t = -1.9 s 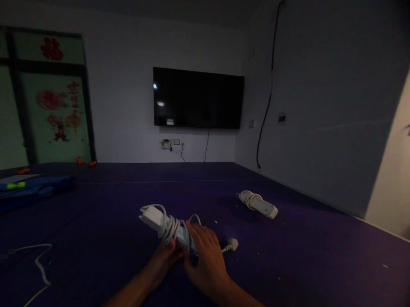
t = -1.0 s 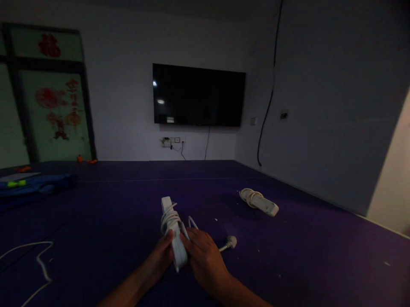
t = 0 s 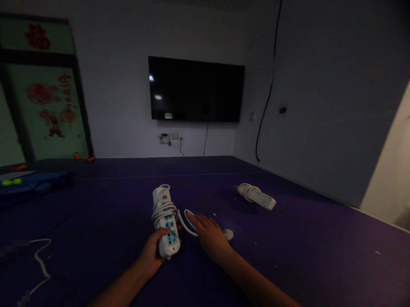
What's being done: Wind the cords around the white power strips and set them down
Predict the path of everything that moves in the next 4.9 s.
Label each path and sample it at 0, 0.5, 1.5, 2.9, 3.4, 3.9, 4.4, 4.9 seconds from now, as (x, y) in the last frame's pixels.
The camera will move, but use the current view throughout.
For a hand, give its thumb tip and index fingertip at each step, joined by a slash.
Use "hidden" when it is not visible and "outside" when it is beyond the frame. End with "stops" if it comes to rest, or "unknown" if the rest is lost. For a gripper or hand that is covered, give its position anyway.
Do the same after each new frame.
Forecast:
white power strip with blue sockets: (165, 222) (170, 225) (185, 238) (180, 235) (179, 232) (178, 234) (190, 258) (171, 230)
left hand: (171, 229)/(174, 219) (171, 236)/(181, 222) (181, 256)/(190, 238) (174, 240)/(185, 249) (173, 239)/(186, 239) (173, 244)/(188, 247) (180, 272)/(193, 270) (170, 230)/(182, 234)
right hand: (201, 234)/(185, 216) (220, 226)/(208, 205) (210, 223)/(201, 221) (220, 205)/(224, 190) (204, 221)/(198, 218) (209, 221)/(202, 222) (226, 205)/(221, 201) (225, 209)/(218, 207)

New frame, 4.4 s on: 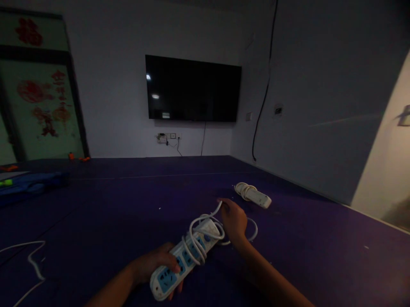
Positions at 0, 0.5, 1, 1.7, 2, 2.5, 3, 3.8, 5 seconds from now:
white power strip with blue sockets: (188, 257) (169, 229) (168, 227) (183, 252) (177, 238) (163, 223) (178, 244) (187, 267) (179, 243)
left hand: (178, 271)/(191, 268) (167, 230)/(180, 233) (167, 230)/(180, 231) (171, 264)/(192, 271) (172, 243)/(188, 250) (164, 227)/(177, 225) (171, 252)/(190, 258) (177, 279)/(196, 288) (172, 251)/(193, 257)
right hand: (223, 204)/(218, 200) (222, 208)/(215, 205) (228, 223)/(213, 217) (201, 220)/(197, 220) (219, 206)/(215, 205) (218, 207)/(214, 200) (199, 224)/(192, 214) (206, 217)/(198, 212) (197, 231)/(193, 231)

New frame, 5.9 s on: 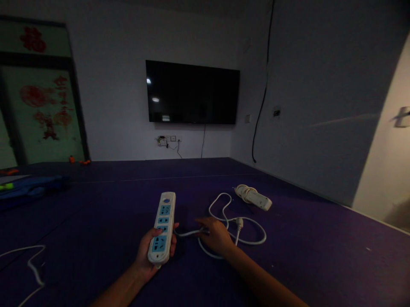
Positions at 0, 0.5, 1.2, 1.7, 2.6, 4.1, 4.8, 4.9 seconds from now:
white power strip with blue sockets: (163, 226) (169, 231) (167, 229) (164, 228) (160, 229) (148, 236) stops
left hand: (164, 230)/(177, 226) (169, 237)/(182, 232) (168, 233)/(179, 231) (167, 228)/(176, 228) (164, 226)/(169, 229) (153, 225)/(146, 231) (156, 223)/(150, 215) (158, 225)/(154, 214)
right hand: (198, 236)/(194, 221) (187, 247)/(185, 241) (189, 244)/(187, 243) (190, 242)/(188, 243) stops

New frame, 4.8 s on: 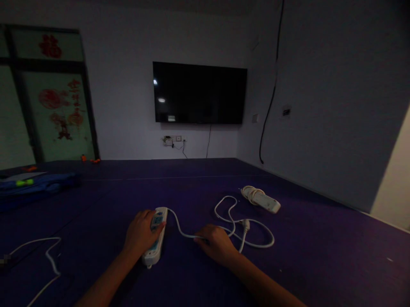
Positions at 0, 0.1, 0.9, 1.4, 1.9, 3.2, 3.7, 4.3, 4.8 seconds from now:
left hand: (163, 221)/(157, 213) (165, 223)/(161, 212) (167, 230)/(162, 209) (166, 229)/(162, 211) (166, 230)/(163, 212) (164, 231)/(162, 212) stops
right hand: (196, 240)/(194, 241) (196, 240)/(194, 241) (196, 239)/(194, 243) (196, 240)/(194, 242) (196, 240)/(194, 242) (196, 241)/(194, 242) (196, 241)/(195, 243) (200, 242)/(199, 235) (221, 232)/(215, 227)

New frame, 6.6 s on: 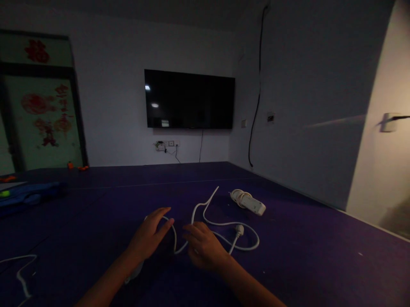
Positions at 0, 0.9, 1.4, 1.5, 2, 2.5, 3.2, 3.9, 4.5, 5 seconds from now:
white power strip with blue sockets: (137, 260) (139, 247) (138, 245) (138, 245) (169, 213) (162, 216) (154, 223) (141, 242) stops
left hand: (171, 219)/(171, 209) (193, 199)/(187, 189) (188, 201)/(191, 190) (188, 193)/(192, 183) (172, 162)/(170, 150) (172, 164)/(165, 157) (185, 176)/(183, 182) (133, 158)/(138, 161) (112, 157)/(121, 158) (103, 160)/(105, 163)
right hand: (192, 247)/(181, 240) (166, 302)/(172, 285) (163, 299)/(171, 287) (165, 294)/(169, 282) (220, 202)/(228, 187) (194, 173)/(195, 162) unknown

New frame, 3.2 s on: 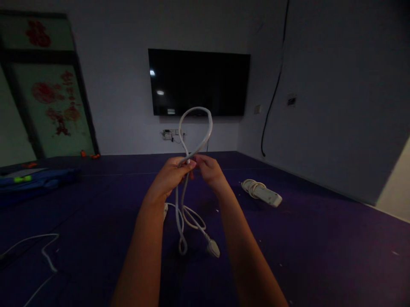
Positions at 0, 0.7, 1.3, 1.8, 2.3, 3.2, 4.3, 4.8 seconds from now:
white power strip with blue sockets: (166, 213) (153, 230) stops
left hand: (197, 164)/(195, 170) (141, 143)/(146, 146) (118, 142)/(128, 142) (109, 146)/(111, 149) (113, 147)/(114, 153) (118, 149)/(117, 151) (160, 145)/(164, 148) (114, 141)/(126, 148)

